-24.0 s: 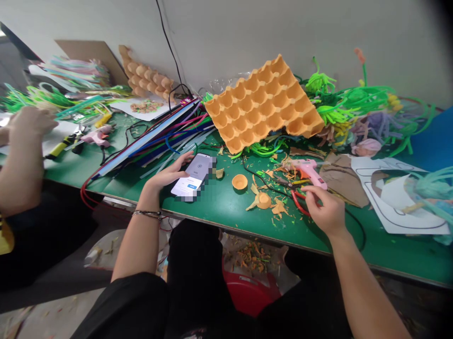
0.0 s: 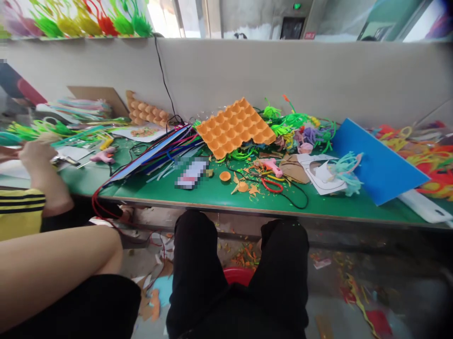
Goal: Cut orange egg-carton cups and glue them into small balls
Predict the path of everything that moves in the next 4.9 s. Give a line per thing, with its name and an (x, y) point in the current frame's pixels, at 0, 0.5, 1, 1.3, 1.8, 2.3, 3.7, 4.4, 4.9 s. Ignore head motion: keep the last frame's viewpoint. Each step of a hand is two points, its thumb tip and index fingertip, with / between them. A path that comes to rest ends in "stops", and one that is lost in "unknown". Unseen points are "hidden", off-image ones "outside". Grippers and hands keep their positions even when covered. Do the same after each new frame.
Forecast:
orange egg-carton cup: (225, 176) (225, 176) (225, 176) (226, 174) (228, 170) (235, 182) (230, 178) (223, 169) (227, 168)

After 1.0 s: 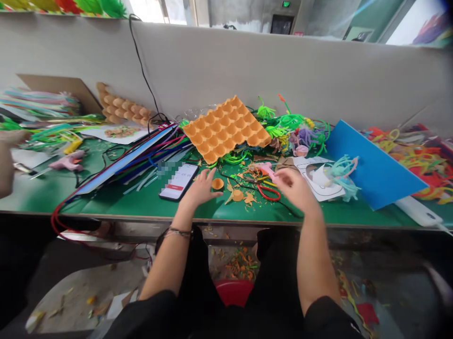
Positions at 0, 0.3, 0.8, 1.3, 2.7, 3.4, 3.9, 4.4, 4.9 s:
orange egg-carton cup: (217, 185) (219, 183) (221, 180) (230, 192) (224, 188) (216, 178) (220, 177) hidden hidden
left hand: (222, 190)/(217, 167) (226, 185)/(227, 176) (225, 183)/(223, 167) (228, 195)/(234, 184) (230, 184)/(231, 187) (222, 181)/(217, 171) (226, 179)/(223, 172) stops
right hand: (272, 179)/(271, 176) (236, 196)/(234, 191) (233, 195)/(233, 188) (234, 196)/(233, 186) (234, 190)/(234, 183) (244, 180)/(242, 180) stops

